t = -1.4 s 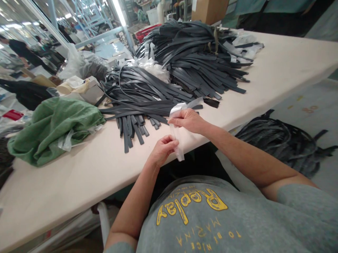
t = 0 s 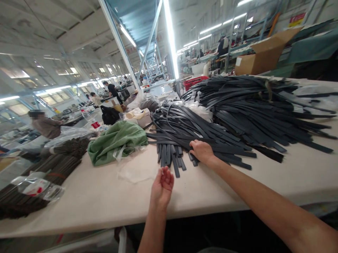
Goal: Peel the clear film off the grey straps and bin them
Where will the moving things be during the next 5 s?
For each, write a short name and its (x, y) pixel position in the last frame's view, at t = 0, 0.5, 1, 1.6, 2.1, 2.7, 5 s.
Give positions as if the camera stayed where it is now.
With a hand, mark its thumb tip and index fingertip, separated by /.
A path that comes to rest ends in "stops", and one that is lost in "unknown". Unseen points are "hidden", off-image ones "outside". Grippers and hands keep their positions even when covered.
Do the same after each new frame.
clear plastic film sleeve: (138, 172) (152, 171) (156, 180) (160, 186) (160, 185) (161, 186) (186, 208)
grey strap: (183, 143) (198, 168) (240, 238) (234, 207) (237, 227) (228, 231) (216, 223)
left hand: (160, 171)/(161, 170) (187, 162)/(190, 162) (189, 177)/(192, 178) (191, 190)/(195, 191) (187, 190)/(192, 189) (200, 205)/(204, 205) (243, 240)/(241, 232)
right hand: (192, 151)/(192, 148) (214, 178)/(217, 180) outside (250, 226)/(237, 218) (257, 244)/(244, 238) (242, 243)/(231, 236) unknown

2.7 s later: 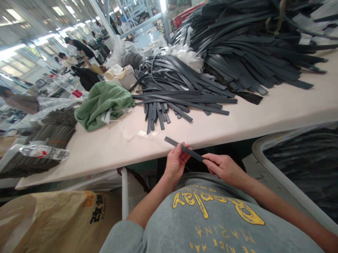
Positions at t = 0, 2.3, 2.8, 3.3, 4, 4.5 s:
clear plastic film sleeve: (145, 135) (169, 148) (169, 144) (176, 158) (242, 187) (238, 184)
grey strap: (198, 157) (191, 154) (179, 148) (179, 160) (243, 185) (242, 179)
left hand: (179, 144)/(182, 144) (207, 160)/(209, 158) (201, 158)/(208, 158) (138, 122)/(141, 119) (247, 161)/(248, 150) (253, 156)/(252, 157)

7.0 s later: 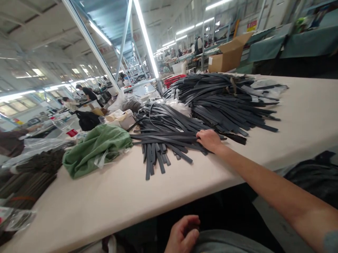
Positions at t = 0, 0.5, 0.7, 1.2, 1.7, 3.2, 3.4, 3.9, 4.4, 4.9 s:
grey strap: (178, 137) (177, 162) (199, 178) (247, 189) (280, 209) (207, 184) (198, 179) (204, 185) (186, 158) (239, 179)
clear plastic film sleeve: hidden hidden hidden hidden hidden (179, 176) (173, 178) (179, 183) (194, 177) (201, 176)
left hand: (198, 229)/(200, 219) (178, 165)/(185, 162) (163, 155)/(168, 152) (257, 206)/(266, 221) (182, 134)/(182, 131) (169, 221)/(168, 223) (160, 225)/(161, 223) (155, 228)/(164, 235) (195, 170)/(191, 171) (211, 197)/(207, 192)
right hand: (198, 139)/(199, 139) (206, 174)/(207, 176) unknown

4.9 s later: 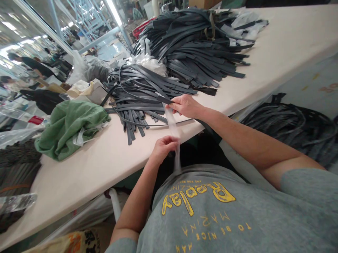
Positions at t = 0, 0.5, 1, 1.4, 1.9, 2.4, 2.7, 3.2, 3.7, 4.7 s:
grey strap: (203, 124) (204, 120) (208, 119) (207, 119) (204, 141) (201, 144) (204, 141) (204, 143) (202, 143) (186, 154)
clear plastic film sleeve: (173, 129) (177, 126) (181, 124) (167, 115) (176, 115) (171, 118) (172, 119) (172, 117) (176, 118) (150, 124)
left hand: (180, 143)/(179, 141) (194, 158)/(195, 155) (195, 160)/(192, 162) (181, 124)/(180, 130) (187, 123)/(189, 129) (191, 126)/(190, 130) (190, 128)/(190, 131) (186, 128)/(188, 132) (194, 131)/(194, 134) (180, 152)/(183, 150)
right hand: (168, 106)/(167, 110) (172, 98)/(171, 103) (174, 97)/(175, 102) (205, 124)/(204, 133) (206, 145)/(205, 155) (203, 149)/(204, 157) (206, 145)/(205, 154) (206, 148)/(207, 157) (201, 147)/(203, 156) (195, 158)/(199, 166)

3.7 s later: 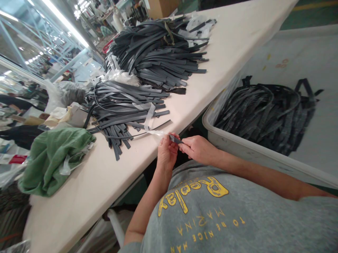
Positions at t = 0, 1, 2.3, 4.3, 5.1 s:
grey strap: (177, 141) (164, 156) (136, 178) (158, 175) (195, 135)
clear plastic film sleeve: (148, 124) (125, 136) (104, 184) (156, 176) (194, 140)
left hand: (167, 132)/(170, 134) (157, 156)/(161, 153) (131, 180)/(138, 173) (119, 153)/(122, 147) (196, 145)/(198, 144)
right hand: (178, 145)/(182, 153) (173, 157)/(179, 164) (153, 177)/(163, 177) (198, 129)/(193, 130) (207, 122)/(195, 130)

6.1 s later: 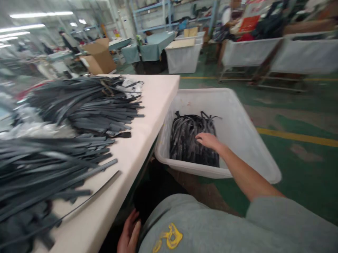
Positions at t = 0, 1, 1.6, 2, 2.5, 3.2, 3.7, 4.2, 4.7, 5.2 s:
grey strap: (82, 204) (115, 213) (124, 172) (133, 137) (133, 136) (114, 195) (94, 190) (128, 186) (127, 184) (127, 191)
clear plastic film sleeve: hidden hidden hidden (54, 133) (19, 145) (35, 194) (70, 183) (72, 175) (79, 172) (80, 173)
left hand: (142, 221)/(140, 212) outside unknown

